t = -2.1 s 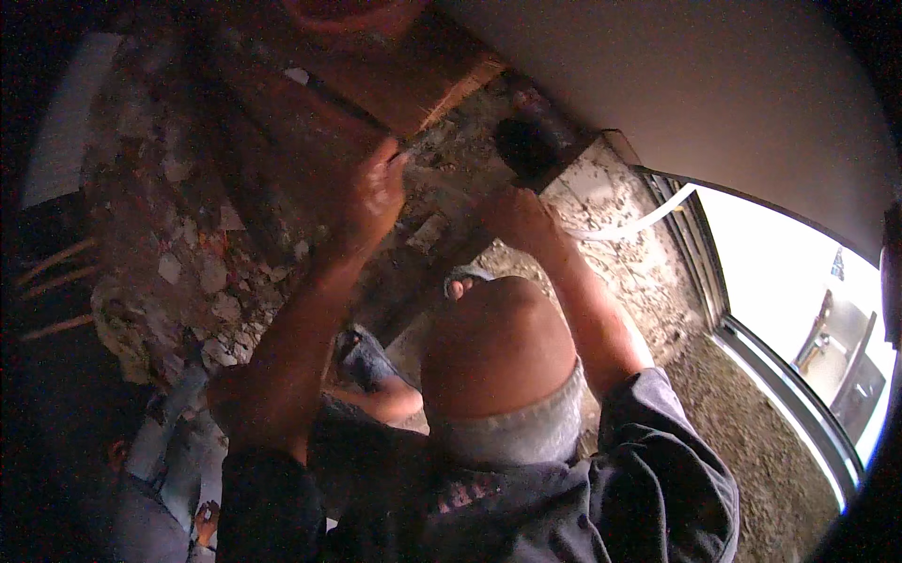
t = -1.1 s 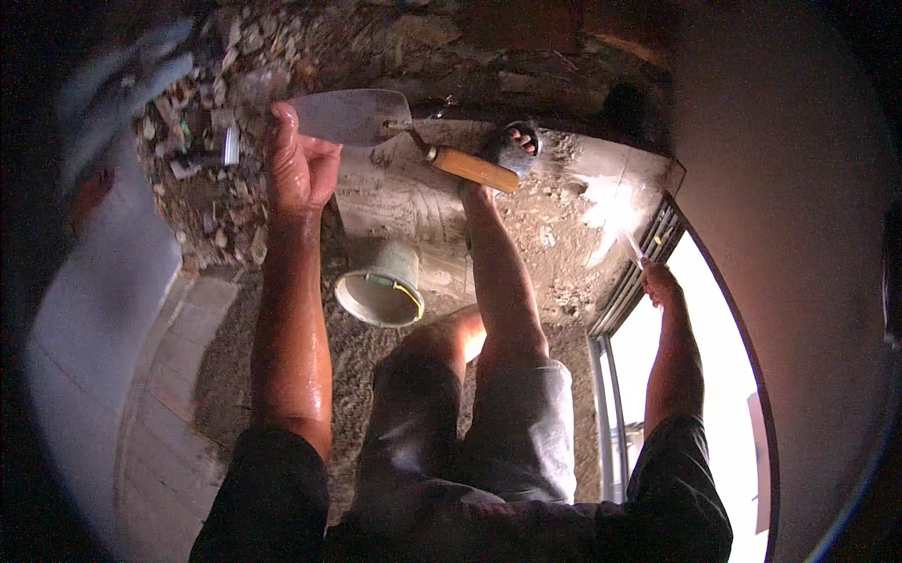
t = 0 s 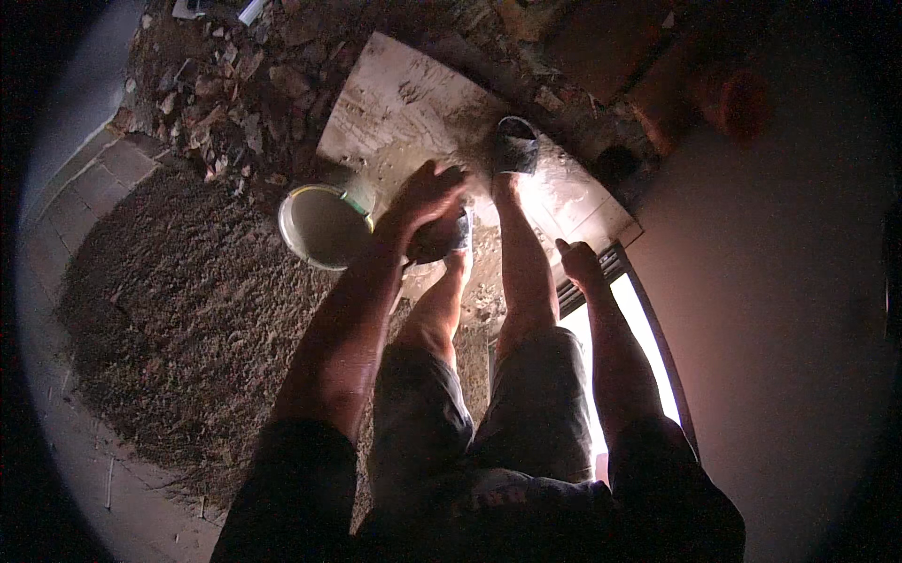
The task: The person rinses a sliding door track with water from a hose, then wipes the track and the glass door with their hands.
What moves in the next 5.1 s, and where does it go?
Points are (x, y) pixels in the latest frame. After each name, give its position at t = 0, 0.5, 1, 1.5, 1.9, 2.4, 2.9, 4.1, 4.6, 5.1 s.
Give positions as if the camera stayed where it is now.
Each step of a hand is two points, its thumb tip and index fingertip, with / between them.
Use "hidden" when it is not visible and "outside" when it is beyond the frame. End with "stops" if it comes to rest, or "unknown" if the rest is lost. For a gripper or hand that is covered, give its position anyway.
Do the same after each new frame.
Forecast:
translucent white water hose: (564, 248) (547, 245) (537, 252) (551, 307) (560, 271) (553, 259) (553, 258) (587, 269) (634, 258) (643, 250)
trowel with wooden handle: (426, 246) (401, 256) (428, 217) (491, 243) (506, 203) (436, 185) (400, 216) (381, 196) (603, 41) (571, 32)
pale green plastic bucket: (327, 224) (327, 224) (327, 224) (327, 224) (327, 224) (327, 224) (327, 224) (423, 143) (616, 61) (604, 50)
left hand: (468, 190)/(460, 177) (420, 239)/(412, 244) (425, 215)/(440, 215) (479, 233)/(474, 222) (507, 195)/(499, 182) (436, 174)/(422, 158) (417, 236)/(410, 238) (404, 189)/(394, 200) (617, 57)/(608, 53) (603, 27)/(591, 30)
right hand: (560, 249)/(563, 248) (550, 240)/(560, 250) (537, 257)/(541, 264) (552, 309)/(556, 317) (563, 265)/(562, 280) (549, 249)/(555, 264) (544, 257)/(553, 264) (583, 279)/(583, 269) (626, 269)/(625, 253) (638, 254)/(635, 258)

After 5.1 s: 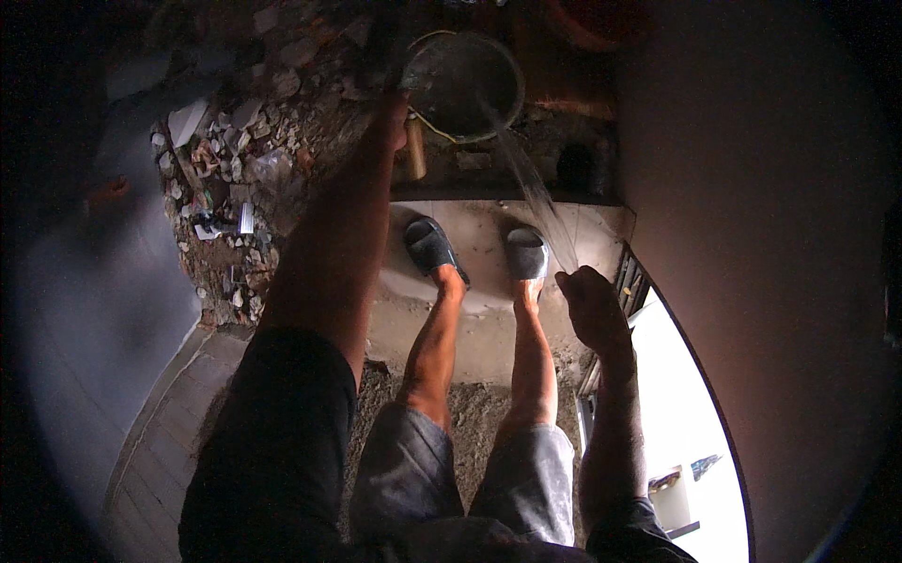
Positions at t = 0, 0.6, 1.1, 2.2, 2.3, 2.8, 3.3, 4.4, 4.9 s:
translucent white water hose: (571, 274) (587, 299) (567, 359) (626, 328) (622, 325) (594, 358) (640, 361) (652, 325) (646, 366)
trowel with wooden handle: (411, 110) (431, 98) (476, 71) (476, 71) (476, 71) (476, 71) (476, 71) hidden hidden
left hand: (409, 92)/(411, 98) (459, 112)/(456, 115) (535, 242)/(533, 242) (623, 367)/(644, 355) (623, 360)/(647, 346) (600, 356)/(622, 361) (602, 362)/(625, 360) (646, 415)/(632, 405) (676, 387)/(647, 395)
right hand: (561, 284)/(570, 288) (577, 312)/(589, 319) (554, 367)/(573, 366) (564, 265)/(563, 270) (584, 277)/(583, 274) (590, 345)/(579, 332) (583, 343)/(581, 340) (586, 293)/(594, 302) (607, 332)/(621, 342)

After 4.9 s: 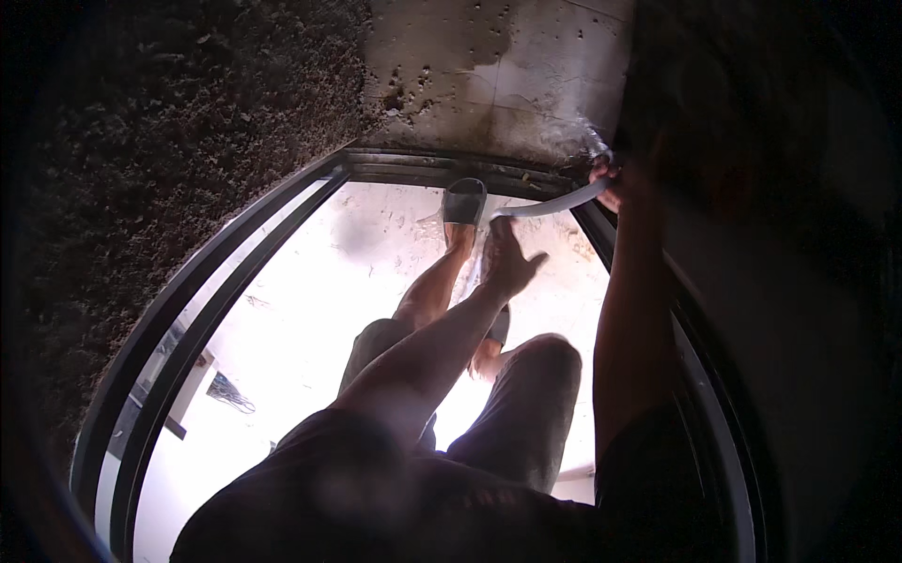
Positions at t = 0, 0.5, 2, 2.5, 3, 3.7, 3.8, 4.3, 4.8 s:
translucent white water hose: (547, 207) (528, 264) (326, 235) (338, 217) (338, 204) (341, 182) (341, 179) (335, 202) (333, 208)
left hand: (543, 252)/(516, 220) (497, 281)/(482, 265) (319, 259)/(307, 268) (334, 242)/(320, 250) (332, 227)/(321, 236) (340, 213)/(327, 213) (340, 211)/(327, 210) (325, 222)/(318, 232) (323, 229)/(316, 239)
right hand: (621, 154)/(619, 169) (586, 192)/(578, 199) (360, 156)/(359, 173) (381, 140)/(376, 155) (385, 127)/(380, 140) (396, 89)/(388, 107) (397, 84)/(388, 103) (382, 122)/(378, 135) (381, 132)/(380, 144)

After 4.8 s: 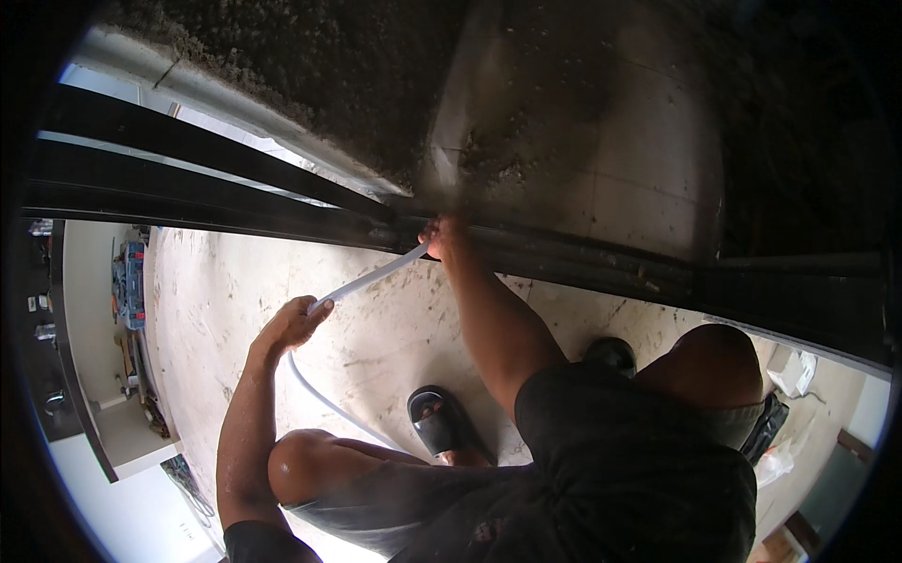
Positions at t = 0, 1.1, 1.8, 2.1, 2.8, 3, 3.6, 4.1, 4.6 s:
translucent white water hose: (355, 284) (395, 284) (373, 304) (401, 304) (517, 295) (561, 297) (551, 301) (500, 282) (506, 281)
left hand: (330, 302)/(318, 319) (356, 290)/(334, 316) (335, 305)/(316, 321) (359, 302)/(334, 318) (492, 292)/(457, 294) (536, 298)/(506, 295) (519, 308)/(492, 300) (462, 292)/(444, 281) (475, 290)/(440, 295)
right hand: (444, 203)/(440, 217) (493, 226)/(482, 236) (484, 252)/(468, 266) (513, 265)/(497, 272) (600, 313)/(601, 302) (637, 320)/(639, 314) (633, 321)/(638, 316) (597, 245)/(590, 247) (615, 247)/(602, 248)

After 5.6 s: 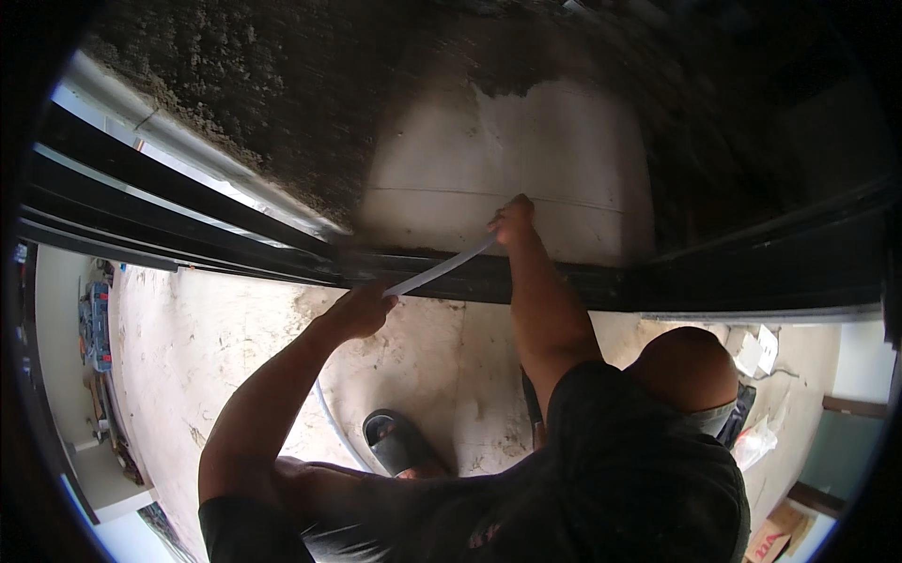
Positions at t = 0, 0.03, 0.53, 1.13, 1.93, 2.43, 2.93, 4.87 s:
translucent white water hose: (423, 277) (418, 275) (378, 278) (390, 235) (412, 222) (442, 227) (460, 219) (386, 253)
left hand: (396, 297)/(387, 298) (391, 298)/(381, 299) (350, 307)/(337, 311) (368, 267)/(357, 274) (393, 253)/(382, 258) (416, 254)/(410, 261) (432, 259)/(426, 259) (340, 301)/(339, 292)
right hand: (518, 199)/(505, 206) (510, 196)/(499, 204) (441, 184)/(438, 192) (463, 144)/(457, 151) (489, 130)/(482, 137) (524, 150)/(515, 157) (538, 138)/(528, 144) (448, 201)/(455, 205)

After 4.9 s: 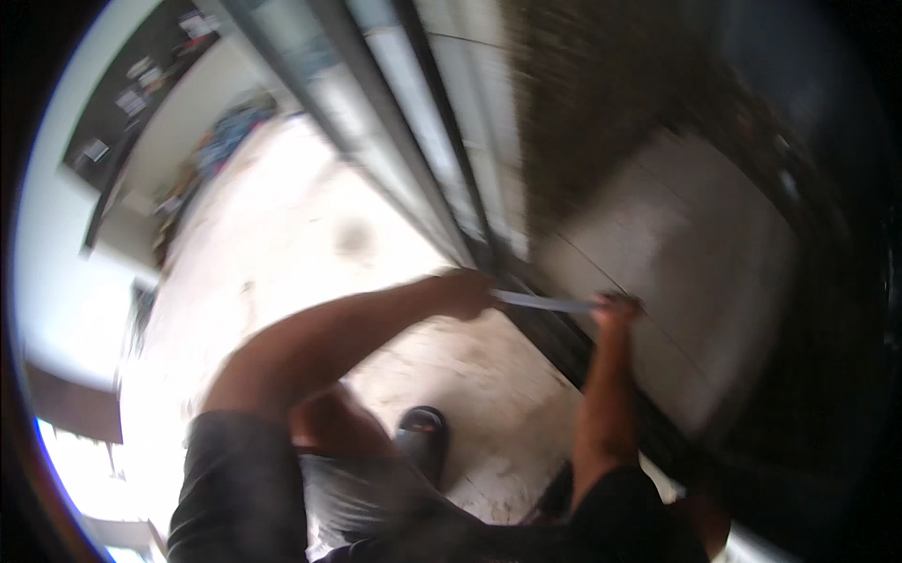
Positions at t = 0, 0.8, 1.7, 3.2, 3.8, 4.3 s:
translucent white water hose: (536, 301) (347, 402) (262, 450) (231, 156) (251, 169) (251, 173)
left hand: (485, 313)/(486, 305) (418, 476)/(414, 465) (153, 399)/(161, 402) (195, 155)/(201, 163) (186, 149)/(192, 147) (190, 145)/(195, 143)
right hand: (603, 295)/(606, 303) (610, 406)/(609, 414) (433, 378)/(435, 380) (311, 127)/(304, 126) (305, 130)/(299, 135) (297, 139)/(294, 145)

